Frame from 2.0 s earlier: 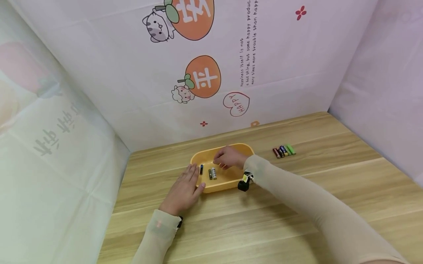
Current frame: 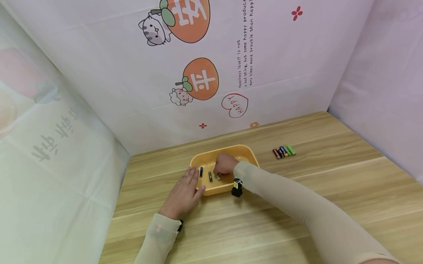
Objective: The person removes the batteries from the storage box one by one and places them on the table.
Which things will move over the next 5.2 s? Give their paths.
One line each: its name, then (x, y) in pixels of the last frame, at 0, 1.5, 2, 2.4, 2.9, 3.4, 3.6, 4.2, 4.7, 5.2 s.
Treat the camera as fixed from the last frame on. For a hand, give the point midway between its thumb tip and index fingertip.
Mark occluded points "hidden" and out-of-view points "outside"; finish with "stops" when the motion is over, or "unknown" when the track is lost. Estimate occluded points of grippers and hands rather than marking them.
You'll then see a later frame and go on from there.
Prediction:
white battery: (217, 176) (220, 172) (223, 170) (223, 169) (227, 167) (232, 166) (234, 165) (241, 160) (250, 156) (258, 154)
right hand: (222, 174) (219, 168) (221, 166) (223, 165) (226, 164) (231, 162) (232, 161) (239, 156) (248, 151) (257, 148)

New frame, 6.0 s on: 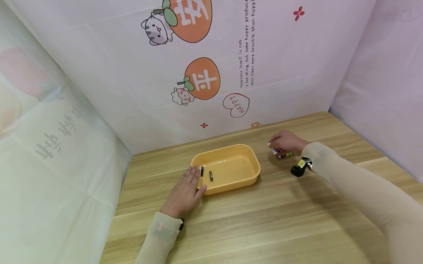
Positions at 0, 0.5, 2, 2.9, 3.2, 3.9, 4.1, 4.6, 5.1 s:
white battery: (274, 150) (282, 149) (293, 147) (296, 149) stops
right hand: (273, 145) (282, 142) (294, 141) (298, 144) stops

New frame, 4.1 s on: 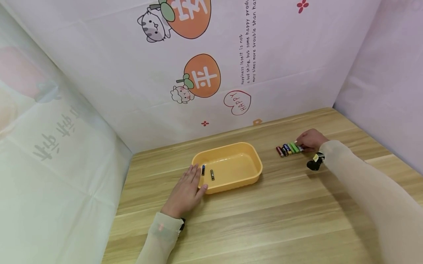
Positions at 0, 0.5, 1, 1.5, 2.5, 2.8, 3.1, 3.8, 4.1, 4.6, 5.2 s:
right hand: (300, 142) (301, 143) (301, 142) (302, 143) (304, 143) (305, 142) (298, 139) (278, 134) (269, 134) (255, 136) (247, 139)

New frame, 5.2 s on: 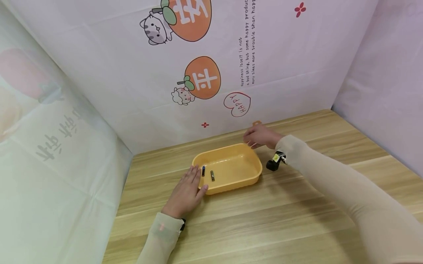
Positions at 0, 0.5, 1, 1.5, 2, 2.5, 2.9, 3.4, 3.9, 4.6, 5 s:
right hand: (247, 139) (242, 143) (237, 146) (233, 149) (229, 155) (227, 160) (225, 163) (224, 167) (222, 169) (221, 171) (220, 172)

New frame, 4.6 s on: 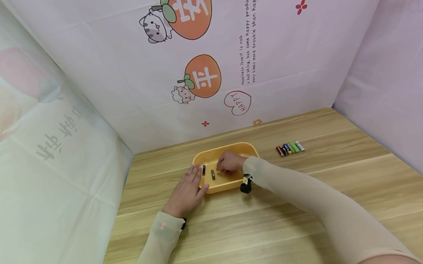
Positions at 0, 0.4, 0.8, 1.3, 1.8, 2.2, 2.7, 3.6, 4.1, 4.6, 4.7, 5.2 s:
black and gold battery: (213, 175) (213, 175) (213, 175) (214, 176) (217, 173) (217, 172) (216, 171) (217, 171) (218, 170) (220, 168) (220, 168) (224, 167)

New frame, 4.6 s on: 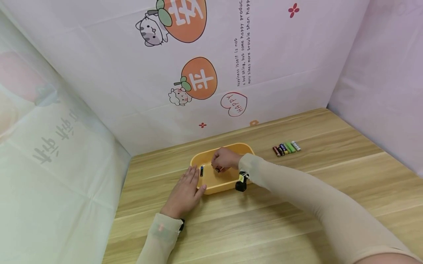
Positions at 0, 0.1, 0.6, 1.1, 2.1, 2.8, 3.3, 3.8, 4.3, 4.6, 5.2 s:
black and gold battery: (217, 169) (217, 169) (221, 168) (226, 165) (237, 159) (246, 153) (254, 151) (263, 148) (272, 146) (277, 144) (286, 142)
right hand: (216, 166) (216, 165) (219, 165) (224, 162) (237, 155) (246, 149) (253, 146) (262, 143) (271, 140) (277, 139) (286, 136)

